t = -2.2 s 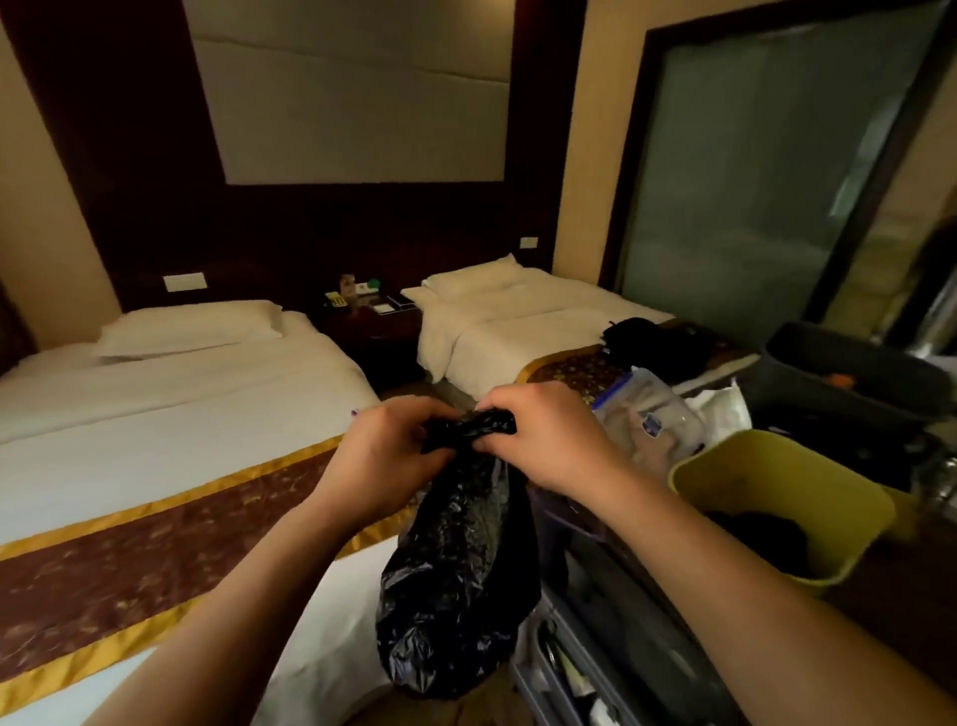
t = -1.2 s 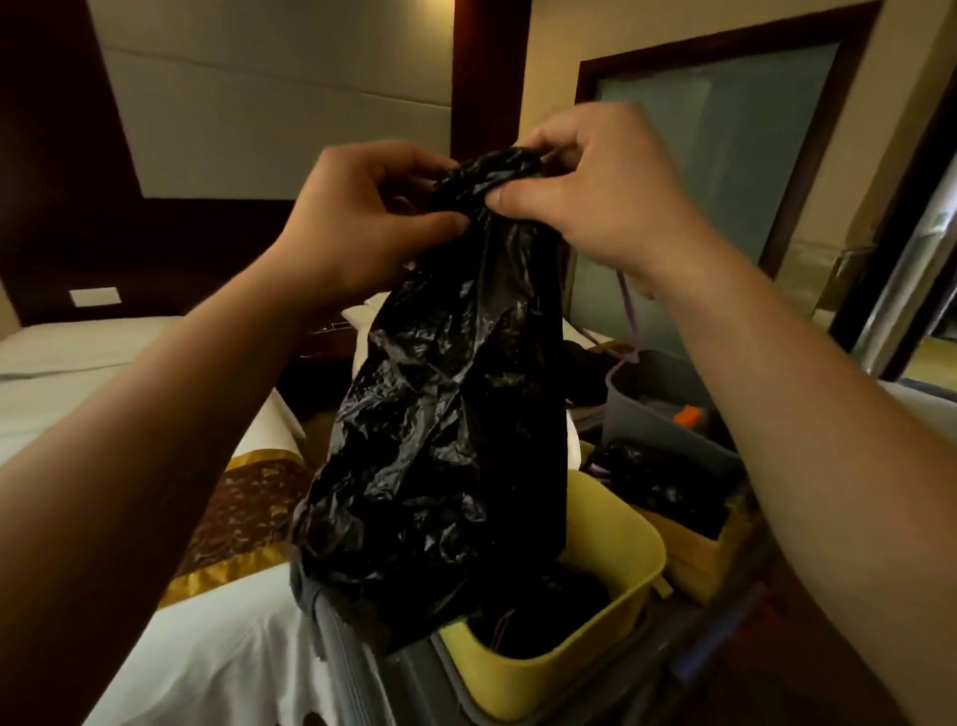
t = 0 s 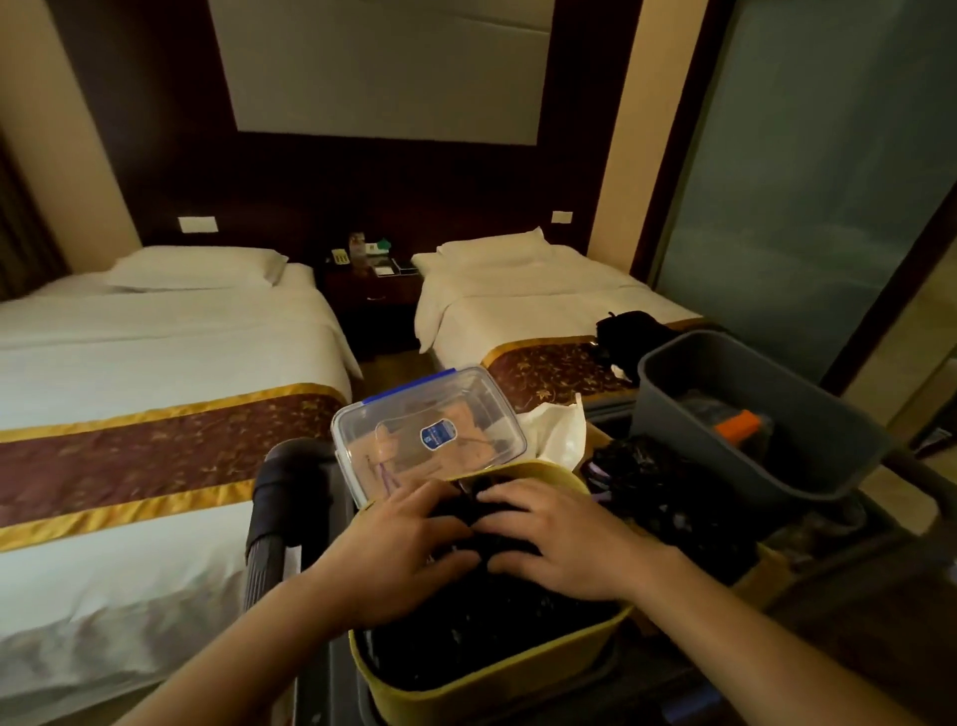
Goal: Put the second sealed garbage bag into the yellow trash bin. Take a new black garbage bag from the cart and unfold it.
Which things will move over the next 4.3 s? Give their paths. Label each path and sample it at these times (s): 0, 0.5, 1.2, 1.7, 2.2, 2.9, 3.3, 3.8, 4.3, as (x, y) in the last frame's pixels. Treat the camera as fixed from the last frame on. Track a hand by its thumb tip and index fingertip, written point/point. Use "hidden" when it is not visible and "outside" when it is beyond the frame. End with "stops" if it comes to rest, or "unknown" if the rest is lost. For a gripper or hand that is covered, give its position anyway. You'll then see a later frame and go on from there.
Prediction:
black garbage bag tied with purple drawstring: (478, 606) (471, 600) (476, 587) (539, 585) stops
empty black garbage bag: (650, 482) (650, 482) (650, 482) (650, 482) (650, 482) (644, 481) (660, 410) (489, 517) outside
left hand: (484, 558)/(487, 529) (456, 623)/(464, 549) (478, 596)/(463, 532) (488, 564)/(456, 493) (522, 549)/(481, 477) (493, 549)/(426, 501) (480, 546)/(428, 503) (479, 604)/(382, 500) outside
right hand: (487, 554)/(469, 516) (490, 618)/(461, 549) (489, 586)/(480, 518) (518, 546)/(515, 493) (562, 526)/(564, 479) (648, 466)/(647, 459) (683, 390)/(681, 390) (521, 465)/(517, 460) (340, 662)/(326, 666)

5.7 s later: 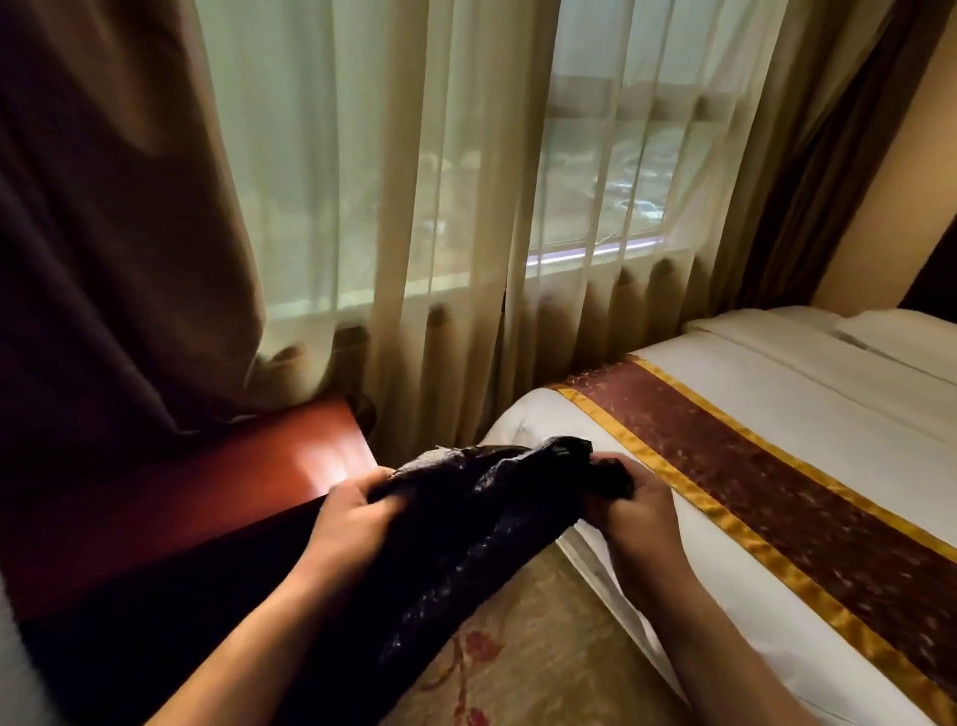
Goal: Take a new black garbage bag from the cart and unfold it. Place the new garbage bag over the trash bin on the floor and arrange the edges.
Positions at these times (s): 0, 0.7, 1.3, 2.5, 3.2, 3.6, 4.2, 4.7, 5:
empty black garbage bag: (441, 554) (481, 414) (507, 370) (507, 347) (487, 379) (479, 406) (477, 442) (469, 485) (468, 488)
left hand: (424, 490)/(429, 492) (485, 397)/(482, 388) (469, 354)/(476, 352) (524, 406)/(506, 378) (462, 424)/(463, 419) (461, 417)/(449, 440) (468, 470)/(453, 458) (466, 510)/(456, 486) (468, 515)/(461, 489)
right hand: (568, 481)/(566, 462) (537, 400)/(529, 381) (586, 360)/(574, 357) (519, 331)/(514, 334) (536, 363)/(519, 348) (525, 388)/(504, 379) (519, 422)/(505, 420) (496, 464)/(492, 454) (480, 493)/(461, 463)

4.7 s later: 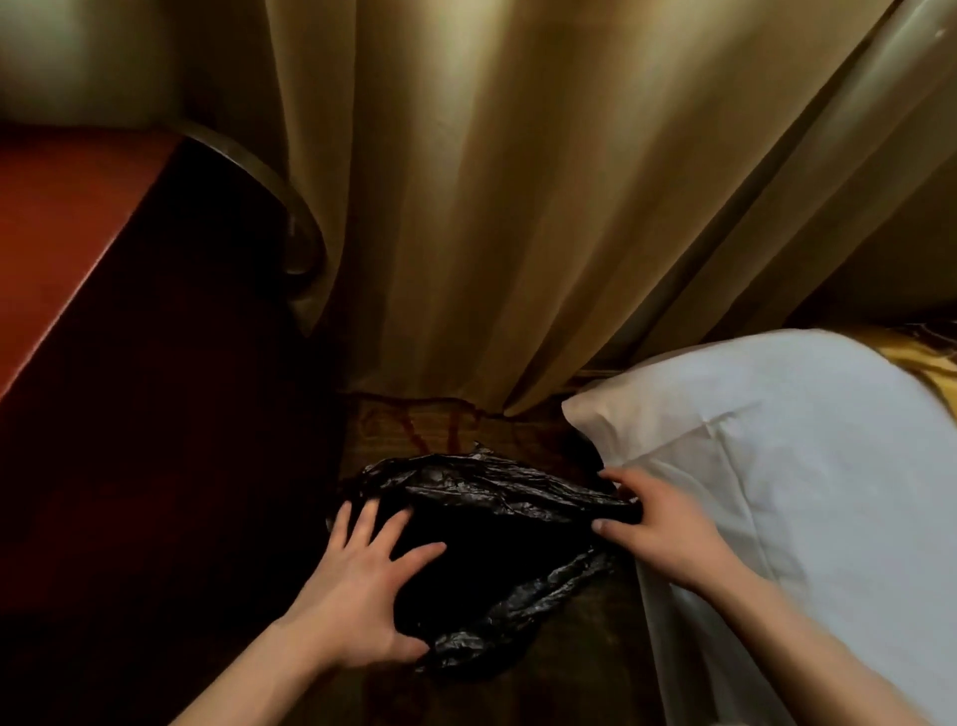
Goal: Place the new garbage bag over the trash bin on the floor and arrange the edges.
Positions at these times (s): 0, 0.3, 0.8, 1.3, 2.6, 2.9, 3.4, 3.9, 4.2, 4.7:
empty black garbage bag: (481, 554) (470, 569) (460, 585) (454, 591) (460, 554) (458, 564) stops
left hand: (428, 643)/(449, 529) (430, 657)/(454, 551) (438, 618)/(447, 527) (408, 522)/(417, 508) (418, 530)/(391, 487) (447, 565)/(420, 483) (445, 624)/(416, 506) (450, 576)/(431, 530) (452, 552)/(455, 509) (431, 552)/(409, 483)
right hand: (591, 525)/(596, 473) (505, 583)/(495, 463) (478, 553)/(460, 545) (482, 526)/(466, 483) (492, 488)/(497, 449) (502, 629)/(482, 591) (535, 533)/(544, 530) (508, 525)/(520, 492) (506, 528)/(515, 489) (496, 505)/(495, 473)

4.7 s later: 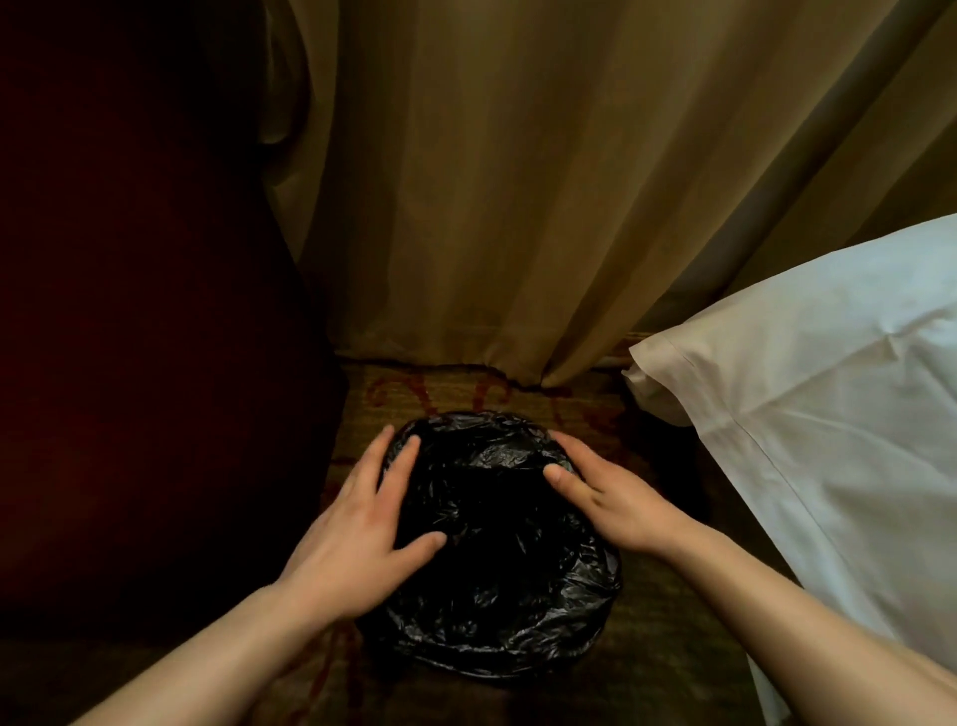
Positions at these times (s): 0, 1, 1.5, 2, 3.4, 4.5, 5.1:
left hand: (447, 531)/(418, 430) (446, 486)/(399, 418) (463, 515)/(419, 427) (459, 671)/(414, 628) (493, 690)/(503, 564) (491, 540)/(473, 462) (492, 538)/(472, 464)
right hand: (545, 465)/(539, 431) (569, 626)/(573, 515) (599, 603)/(605, 615) (613, 640)/(607, 616) (645, 587)/(640, 584) (589, 577)/(600, 568) (573, 608)/(568, 615)

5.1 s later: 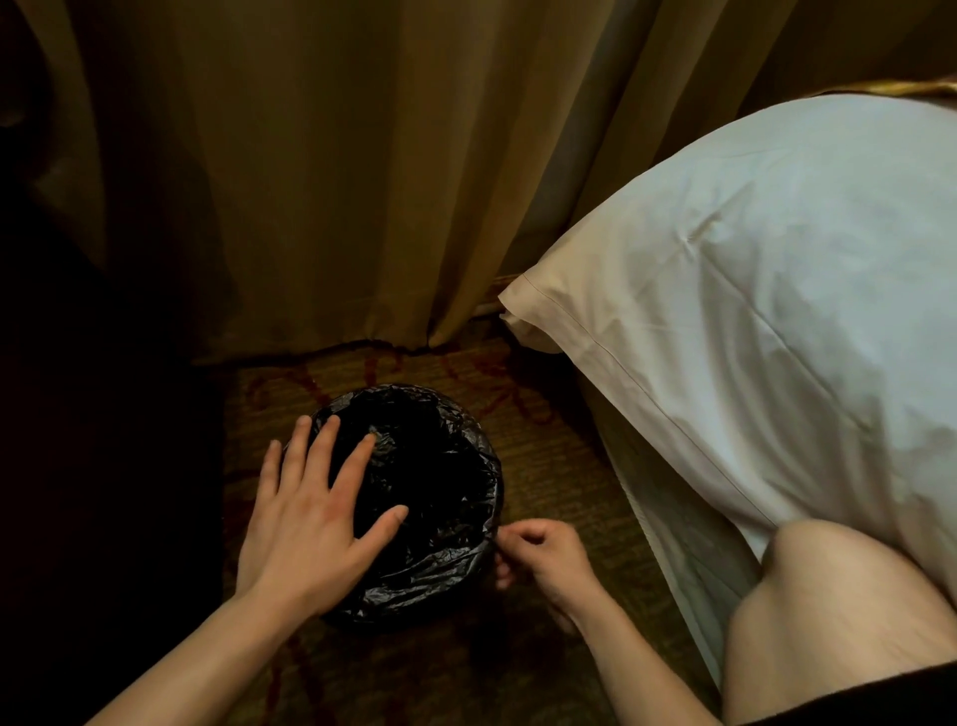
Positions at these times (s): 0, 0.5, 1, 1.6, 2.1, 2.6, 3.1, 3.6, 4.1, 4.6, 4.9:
left hand: (402, 502)/(369, 440) (401, 500)/(366, 440) (400, 502)/(369, 442) (396, 499)/(366, 446) (396, 497)/(366, 448) (397, 496)/(367, 451) (409, 533)/(375, 450) (413, 578)/(381, 456) (405, 567)/(382, 482) (399, 507)/(368, 442) (398, 494)/(361, 433)
right hand: (493, 536)/(489, 544) (506, 502)/(506, 498) (498, 502)/(498, 507) (497, 499)/(485, 506) (503, 517)/(489, 510) (501, 515)/(497, 508) (526, 466)/(520, 461) (461, 463)/(490, 416) (447, 430)/(479, 377) (427, 433)/(451, 356) (437, 438)/(450, 360)

